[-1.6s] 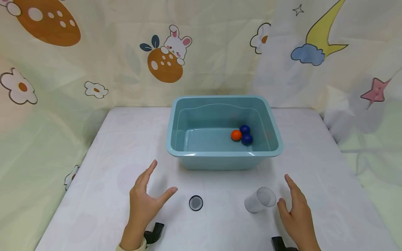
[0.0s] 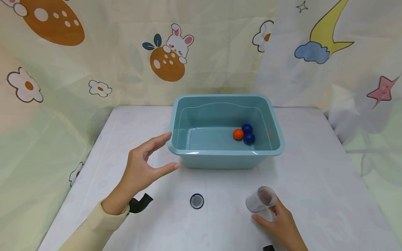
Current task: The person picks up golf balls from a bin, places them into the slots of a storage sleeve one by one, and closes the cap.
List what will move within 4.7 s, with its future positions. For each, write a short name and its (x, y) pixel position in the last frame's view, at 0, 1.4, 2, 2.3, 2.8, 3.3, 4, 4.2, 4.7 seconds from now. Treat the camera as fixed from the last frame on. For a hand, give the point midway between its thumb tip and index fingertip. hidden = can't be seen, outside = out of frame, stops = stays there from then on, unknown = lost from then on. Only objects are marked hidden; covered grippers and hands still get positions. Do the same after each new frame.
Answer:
left hand: (175, 151) (195, 112) (208, 105) (218, 104) (232, 102) (242, 112) (244, 124) (242, 127) (242, 133)

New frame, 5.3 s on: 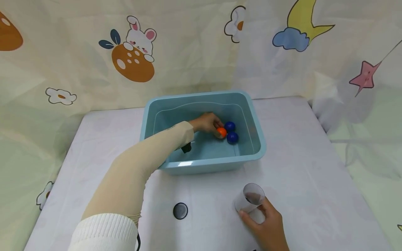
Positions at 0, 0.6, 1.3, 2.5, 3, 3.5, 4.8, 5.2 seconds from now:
orange golf ball: (221, 132) (220, 133) (221, 132) (216, 126) (219, 128) (222, 131) (239, 154) (246, 164)
clear plastic tube sleeve: (249, 199) (263, 187) (265, 181) (261, 176) (260, 175) (258, 173) (254, 172) (255, 172)
left hand: (224, 132) (223, 133) (224, 132) (222, 125) (225, 127) (229, 129) (246, 152) (247, 152)
right hand: (246, 203) (261, 198) (266, 193) (264, 188) (264, 187) (264, 185) (261, 183) (261, 184)

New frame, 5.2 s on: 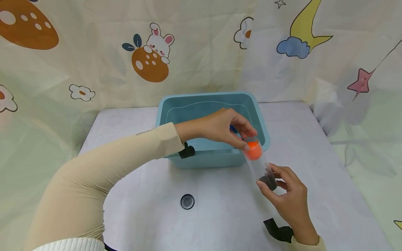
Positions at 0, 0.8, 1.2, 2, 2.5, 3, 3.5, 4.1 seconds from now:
orange golf ball: (253, 151) (268, 179) (269, 179) (270, 180) stops
clear plastic tube sleeve: (259, 165) (263, 166) (265, 166) (267, 167) (267, 167) (268, 167) stops
left hand: (253, 143) (249, 124) (246, 118) (244, 120) (246, 127) (243, 133) (244, 140) (243, 142)
right hand: (265, 175) (268, 176) (269, 176) (271, 177) (271, 177) (272, 178) (273, 179) (272, 181)

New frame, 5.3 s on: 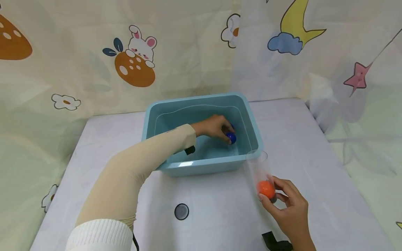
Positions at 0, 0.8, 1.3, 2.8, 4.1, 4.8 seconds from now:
blue golf ball: (231, 138) (231, 132) (235, 129) (244, 154) (259, 179) (260, 179)
left hand: (234, 138) (235, 132) (239, 129) (251, 154) (242, 122) (236, 117)

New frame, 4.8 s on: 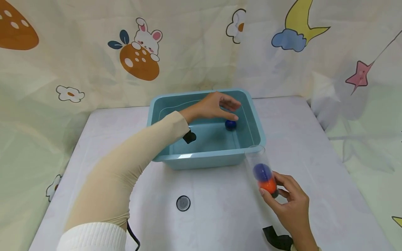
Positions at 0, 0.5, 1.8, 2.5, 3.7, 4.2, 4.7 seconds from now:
left hand: (240, 112) (238, 113) (235, 125) (234, 126) (232, 122) (232, 122) (229, 120)

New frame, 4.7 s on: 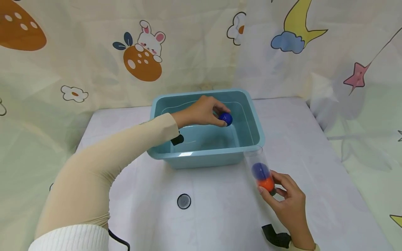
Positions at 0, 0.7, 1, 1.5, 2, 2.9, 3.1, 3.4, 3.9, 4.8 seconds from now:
orange golf ball: (266, 184) (261, 184) (258, 183) (258, 182) (256, 182) (248, 186) (244, 187) (239, 189) (228, 190) (209, 189)
blue golf ball: (261, 172) (256, 172) (252, 170) (251, 170) (250, 170) (244, 174) (242, 176) (239, 178) (229, 181) (213, 181)
blue golf ball: (225, 119) (225, 123) (225, 128) (230, 138) (240, 149) (240, 161) (239, 163) (239, 167) (231, 171) (217, 173)
clear plastic tube sleeve: (260, 171) (256, 171) (252, 170) (251, 169) (249, 169) (244, 172) (242, 174) (239, 176) (230, 179) (214, 180)
left hand: (230, 120) (230, 123) (230, 128) (236, 139) (245, 150) (230, 147) (224, 146) (210, 151) (195, 167) (183, 180)
right hand: (266, 181) (262, 181) (259, 181) (257, 180) (256, 180) (249, 184) (245, 184) (239, 186) (231, 188) (214, 185)

